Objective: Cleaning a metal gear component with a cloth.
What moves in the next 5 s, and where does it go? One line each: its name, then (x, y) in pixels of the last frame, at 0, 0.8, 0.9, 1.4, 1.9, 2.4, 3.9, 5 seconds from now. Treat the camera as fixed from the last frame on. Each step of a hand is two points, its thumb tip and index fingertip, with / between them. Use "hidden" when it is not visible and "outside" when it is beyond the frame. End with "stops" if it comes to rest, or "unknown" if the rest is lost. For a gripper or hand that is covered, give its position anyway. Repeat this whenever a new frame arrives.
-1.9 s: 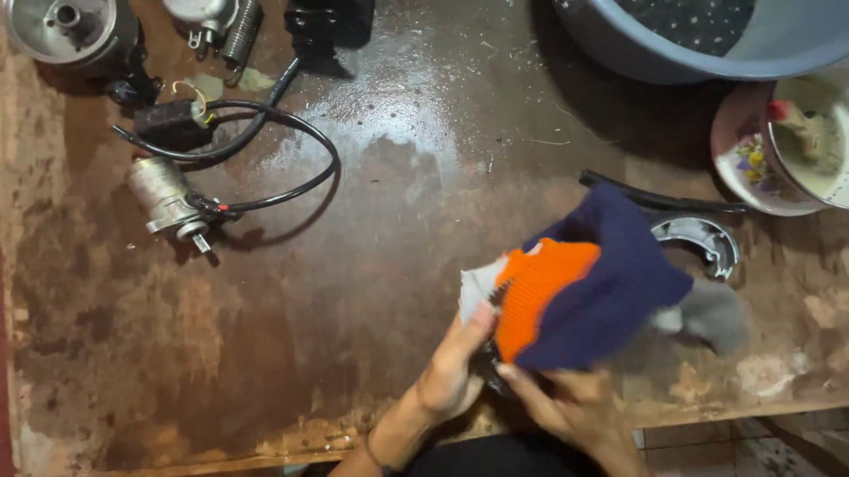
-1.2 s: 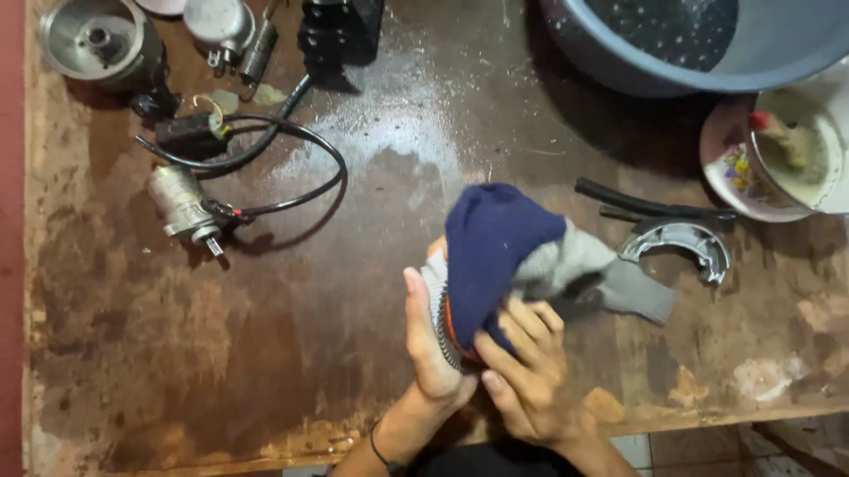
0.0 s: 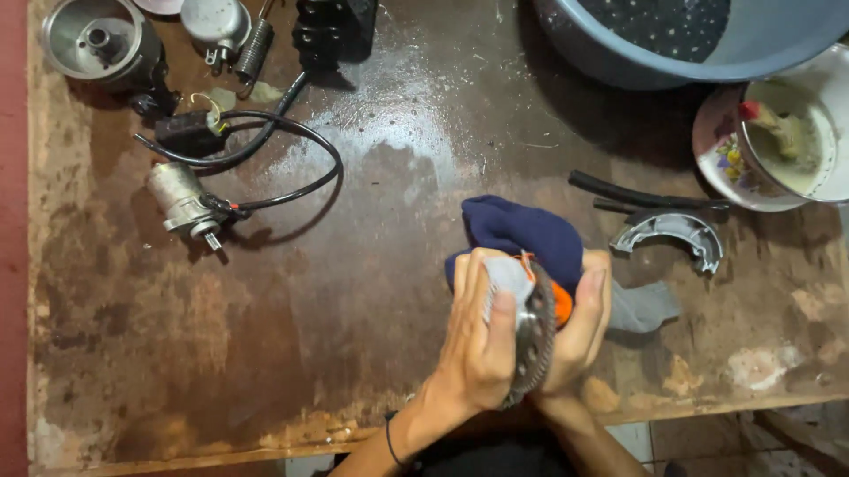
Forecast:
perforated metal gear: (535, 329) (495, 295) (513, 313) (626, 317) (574, 297) (555, 272) (320, 317) (354, 326)
navy, orange and grey cloth: (541, 262) (528, 273) (525, 286) (568, 291) (539, 292) (578, 312) hidden (709, 329)
left hand: (508, 299)/(528, 276) (483, 287)/(516, 276) (494, 290)/(522, 289) (530, 326)/(540, 301) (528, 309)/(518, 279) (530, 333)/(536, 310) (270, 311)/(292, 305) (329, 325)/(346, 304)
right hand: (568, 286)/(558, 269) (548, 281)/(547, 244) (557, 279)/(548, 243) (652, 250)/(599, 258) (554, 285)/(567, 258) (640, 278)/(638, 257) unknown

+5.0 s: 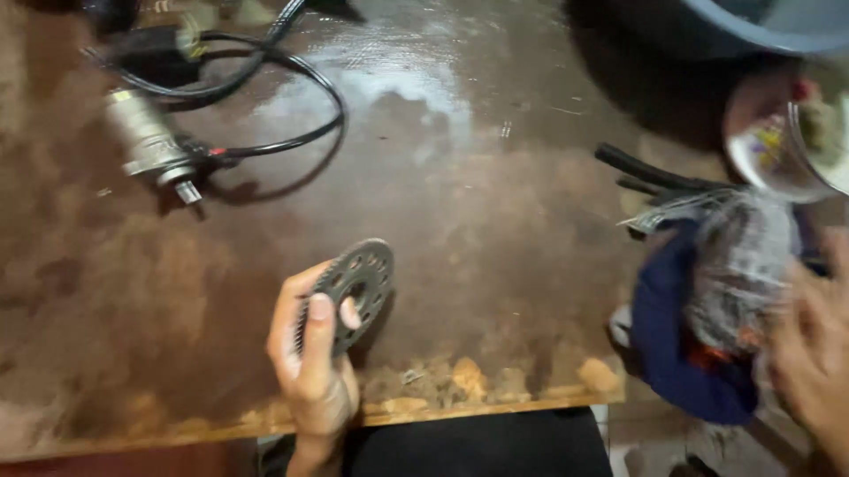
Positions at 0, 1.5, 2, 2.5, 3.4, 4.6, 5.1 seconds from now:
perforated metal gear: (348, 299) (389, 286) (454, 298) (459, 292) (480, 277) (474, 282) (474, 282)
navy, orange and grey cloth: (716, 305) hidden (602, 353) (602, 349) (713, 325) (597, 335) (592, 332)
left hand: (318, 299)/(336, 273) (369, 280)/(382, 255) (419, 270)/(449, 262) (457, 294)/(449, 248) (471, 302)/(485, 287) (468, 313)/(467, 264) (471, 314)/(472, 266)

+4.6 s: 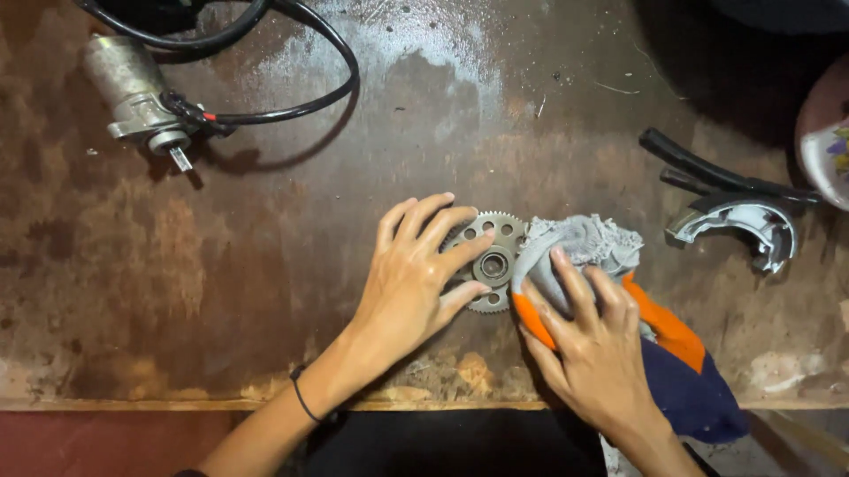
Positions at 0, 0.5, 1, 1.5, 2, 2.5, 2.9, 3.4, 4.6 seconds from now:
perforated metal gear: (490, 262) (490, 262) (490, 262) (490, 262) (499, 251) (500, 254) (503, 256) (513, 254) (516, 250)
left hand: (484, 290)/(488, 237) (487, 291)/(494, 239) (489, 290)/(500, 244) (490, 286)/(498, 237) (497, 283)/(496, 224) (493, 285)/(499, 224) (495, 284)/(500, 225) (508, 283)/(502, 226) (504, 280)/(507, 230)
right hand: (530, 331)/(526, 284) (510, 323)/(501, 275) (520, 302)/(515, 273) (512, 324)/(514, 276) (509, 302)/(506, 255) (547, 289)/(505, 249) (550, 301)/(505, 269) (571, 310)/(529, 268) (576, 320)/(532, 284)

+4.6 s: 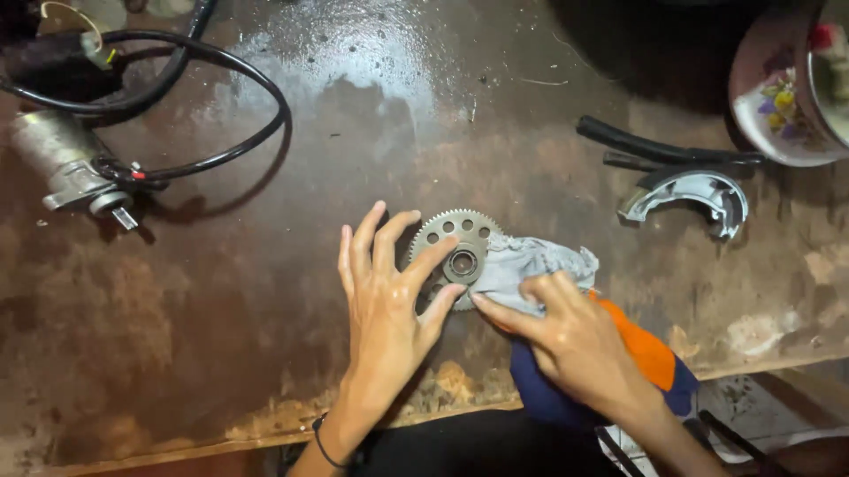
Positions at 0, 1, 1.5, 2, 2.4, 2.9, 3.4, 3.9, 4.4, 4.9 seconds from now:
perforated metal gear: (458, 261) (453, 264) (425, 279) (436, 274) (435, 277) (437, 290) (435, 284) (433, 281) (435, 280) (444, 273)
navy, orange and grey cloth: (584, 331) (595, 293) (562, 308) (567, 319) (555, 308) (561, 309) (554, 304) (552, 306) (553, 311) (558, 329)
left hand: (457, 289)/(451, 241) (469, 288)/(445, 245) (441, 308)/(420, 261) (442, 305)/(423, 258) (442, 306)/(427, 258) (454, 319)/(431, 267) (446, 313)/(427, 265) (441, 315)/(436, 277) (447, 309)/(437, 286) (443, 307)/(441, 281)
right hand: (538, 318)/(489, 288) (622, 227)/(611, 212) (513, 291)/(475, 259) (514, 304)/(482, 278) (522, 281)/(491, 252) (503, 277)/(474, 245) (523, 272)/(484, 241) (513, 280)/(479, 250) (519, 287)/(491, 252) (511, 312)/(487, 287)

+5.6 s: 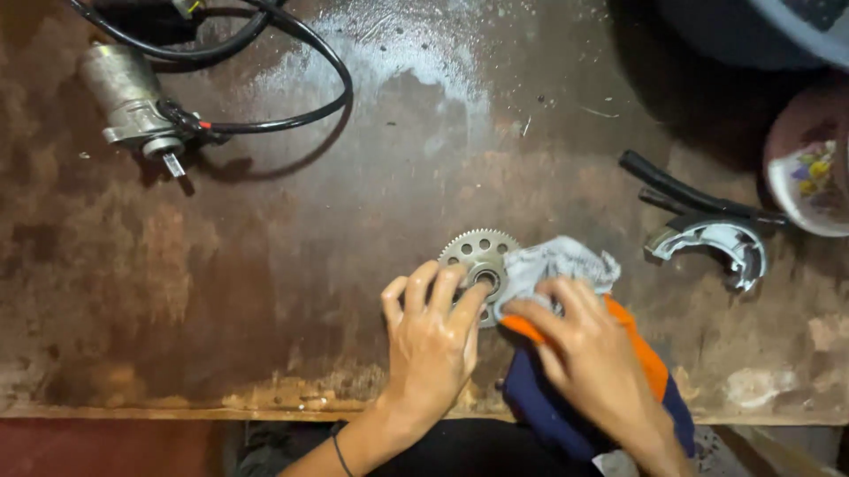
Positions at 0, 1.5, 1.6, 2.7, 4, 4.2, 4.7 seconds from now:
left hand: (481, 312)/(482, 285) (477, 328)/(481, 285) (476, 328)/(483, 283) (478, 332)/(482, 282) (480, 335)/(491, 291) (451, 348)/(472, 332) (395, 326)/(437, 325)
right hand: (540, 326)/(517, 293) (541, 355)/(515, 314) (546, 337)/(522, 297) (542, 339)/(515, 300) (564, 325)/(537, 287) (554, 336)/(528, 294) (540, 333)/(519, 290)

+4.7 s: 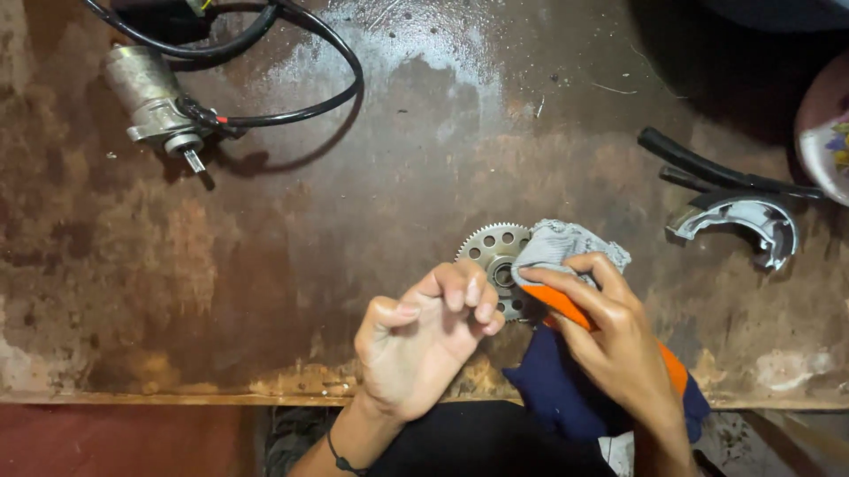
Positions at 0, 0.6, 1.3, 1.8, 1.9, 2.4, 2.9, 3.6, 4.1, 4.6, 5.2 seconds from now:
navy, orange and grey cloth: (590, 334) (596, 329) (591, 322) (576, 328) (575, 332) (588, 350) stops
left hand: (400, 307)/(442, 307) (510, 304)/(503, 281) (499, 298)/(492, 259) (492, 319)/(502, 274) (499, 311)/(503, 268) (505, 324)/(496, 276) (505, 325)/(495, 275) (503, 325)/(495, 270) (506, 322)/(498, 270) (504, 323)/(493, 277) (501, 322)/(494, 276)
right hand: (551, 316)/(528, 272) (564, 297)/(550, 257) (561, 315)/(547, 272) (544, 321)/(544, 264) (549, 306)/(546, 252) (516, 269)/(503, 235) (527, 278)/(523, 236) (525, 286)/(532, 242) (518, 279)/(504, 225) (492, 264)/(488, 215) (495, 230)/(501, 213)

